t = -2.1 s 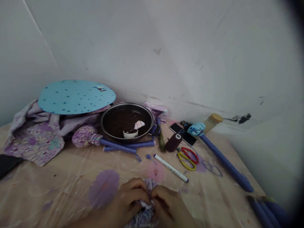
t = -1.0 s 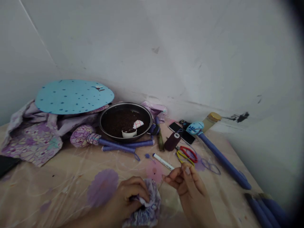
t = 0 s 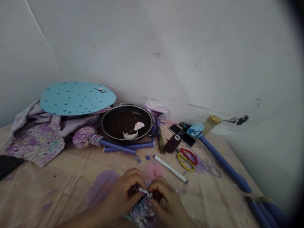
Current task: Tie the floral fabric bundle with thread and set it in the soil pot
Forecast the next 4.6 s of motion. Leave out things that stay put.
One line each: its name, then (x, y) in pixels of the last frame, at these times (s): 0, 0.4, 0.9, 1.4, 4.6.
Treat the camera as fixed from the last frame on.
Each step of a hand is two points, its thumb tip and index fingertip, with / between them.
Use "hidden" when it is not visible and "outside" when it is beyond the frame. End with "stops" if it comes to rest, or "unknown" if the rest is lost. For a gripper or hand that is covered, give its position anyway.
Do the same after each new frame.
gathered floral fabric bundle: (142, 208) (140, 205) (142, 198) (140, 203) (158, 210)
left hand: (141, 190)/(144, 193) (139, 184)/(146, 186) (131, 179)/(139, 176) (137, 187)/(142, 187) outside
right hand: (149, 200)/(148, 197) (148, 205)/(146, 192) (153, 193)/(152, 192) (151, 200)/(149, 191) unknown

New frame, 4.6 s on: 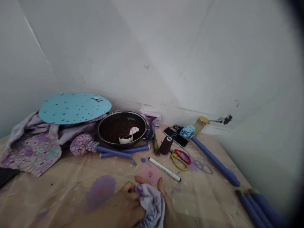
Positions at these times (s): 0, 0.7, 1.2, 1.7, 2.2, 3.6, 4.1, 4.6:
gathered floral fabric bundle: (151, 206) (139, 208) (144, 205) (147, 210) (143, 213) (143, 210) (147, 199) (143, 197)
left hand: outside (142, 184)/(144, 191) (133, 197)/(142, 194) (137, 210)/(149, 213) (136, 207)/(148, 200) unknown

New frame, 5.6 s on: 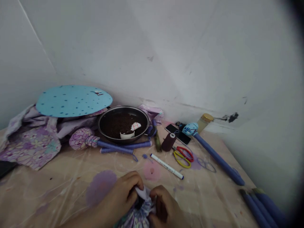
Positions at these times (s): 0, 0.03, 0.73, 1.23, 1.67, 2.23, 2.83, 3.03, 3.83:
gathered floral fabric bundle: (139, 212) (139, 211) (142, 208) (140, 210) (138, 208) (141, 214) (140, 215) (140, 216) (149, 208)
left hand: (131, 195)/(143, 193) (130, 195)/(143, 194) (129, 200)/(146, 194) (137, 198)/(147, 204) (129, 197)/(144, 193) (139, 201)/(146, 204) (140, 202)/(147, 205) (141, 202)/(148, 205) (136, 202)/(144, 204)
right hand: (152, 218)/(150, 202) (153, 219)/(149, 202) (151, 217)/(149, 202) (150, 213)/(149, 203) (151, 214)/(148, 208) (149, 218)/(145, 211) (153, 218)/(147, 207) (153, 219)/(146, 206) (159, 210)/(158, 203)

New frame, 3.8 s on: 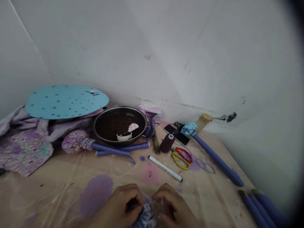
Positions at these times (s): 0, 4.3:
gathered floral fabric bundle: (146, 214) (143, 221)
left hand: (133, 208)/(141, 209) (141, 211)/(147, 218)
right hand: (157, 216)/(156, 209) (148, 222)/(149, 215)

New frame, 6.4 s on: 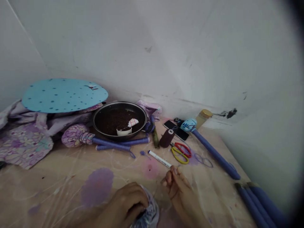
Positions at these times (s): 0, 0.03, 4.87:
gathered floral fabric bundle: (148, 211) (148, 211) (137, 208)
left hand: (144, 204)/(149, 211) (144, 203)/(149, 210) (132, 206)/(141, 212)
right hand: (173, 170)/(172, 176) (174, 171)/(173, 177) (143, 216)/(143, 209)

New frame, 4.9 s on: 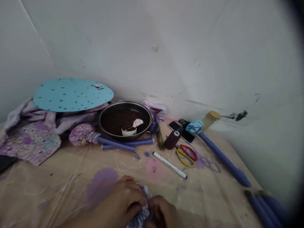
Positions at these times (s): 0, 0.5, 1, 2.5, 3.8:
gathered floral fabric bundle: (142, 210) (144, 208) (143, 209) (144, 215) (154, 210)
left hand: (137, 208)/(146, 215) (135, 207)/(143, 214) (135, 207)/(143, 214) (141, 206)/(146, 214) (153, 222)/outside

